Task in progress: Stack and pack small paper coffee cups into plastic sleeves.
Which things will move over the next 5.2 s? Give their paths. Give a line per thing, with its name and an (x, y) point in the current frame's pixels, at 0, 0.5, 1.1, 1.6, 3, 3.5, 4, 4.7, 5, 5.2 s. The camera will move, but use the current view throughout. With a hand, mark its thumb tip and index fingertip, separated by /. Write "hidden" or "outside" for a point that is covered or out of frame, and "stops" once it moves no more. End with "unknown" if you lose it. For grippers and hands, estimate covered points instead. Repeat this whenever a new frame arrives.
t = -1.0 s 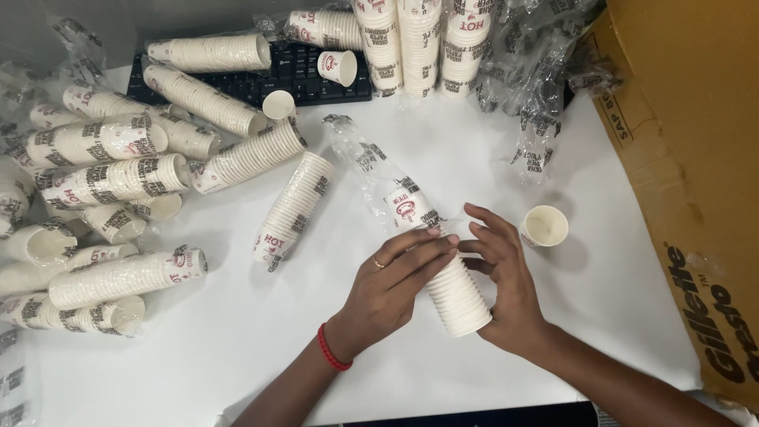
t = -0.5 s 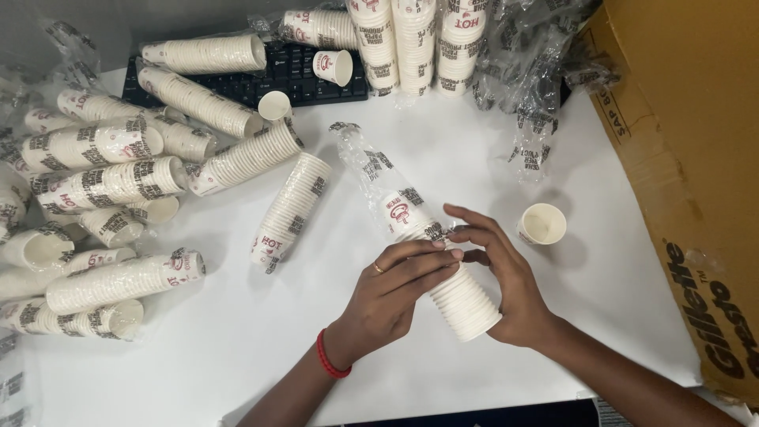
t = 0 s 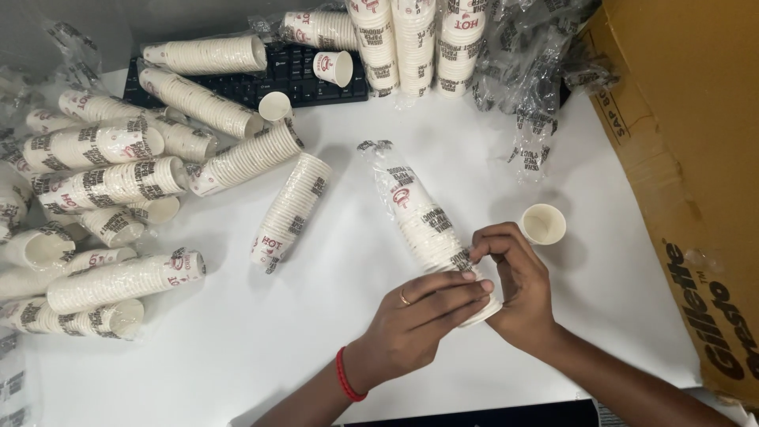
stack of white paper cups: (441, 249) (442, 241) (437, 258) (425, 253) (9, 203) stops
clear printed plastic sleeve: (415, 211) (446, 246) (458, 250) (427, 247) (9, 203) stops
small white paper cup: (542, 224) (542, 224) (542, 224) (542, 224) hidden (431, 215) (417, 229) stops
small white paper cup: (275, 107) (275, 107) (275, 107) (275, 107) (275, 107) (275, 107) (299, 90) (442, 214) (421, 227) (416, 230)
empty crumpled plastic sleeve: (534, 130) (534, 130) (534, 130) (534, 130) (550, 142) (480, 153) stops
left hand: (460, 310)/(483, 296) (498, 369)/(527, 358) (446, 290)/(426, 266) (446, 292)/(405, 260) (385, 284)/(390, 260) (325, 145)/(309, 107) (306, 116)/(318, 99) (423, 227)/(424, 189) (349, 126)/(358, 95) (324, 103)/(334, 66)
right hand: (455, 295)/(470, 256) (464, 274)/(492, 253) (489, 236)/(483, 221) (434, 284)/(429, 269) (502, 243)/(499, 207) (441, 211)/(442, 201) (408, 258)/(402, 220) (434, 234)/(457, 189) (422, 248)/(420, 219) (419, 251)/(419, 229)

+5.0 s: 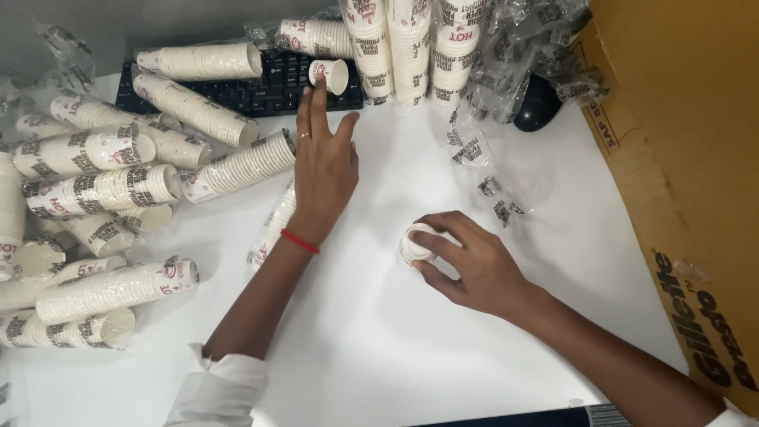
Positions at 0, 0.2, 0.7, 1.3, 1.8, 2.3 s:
small white paper cup: (415, 249) (411, 247) (413, 248) (413, 248) (370, 236) (392, 260)
small white paper cup: (417, 241) (412, 243) (413, 242) (413, 242) (369, 228) (393, 256)
small white paper cup: (328, 76) (330, 75) (421, 216) (392, 245) (384, 278) (440, 211)
left hand: (345, 138)/(355, 108) (321, 114)/(331, 78) (399, 219)/(398, 239) (228, 252)/(222, 239) (367, 270)/(377, 218) (407, 276)/(386, 225)
right hand: (418, 261)/(416, 233) (415, 264)/(415, 242) (437, 251)/(452, 207) (407, 268)/(400, 250) (387, 299)/(375, 257) (453, 195)/(435, 191)

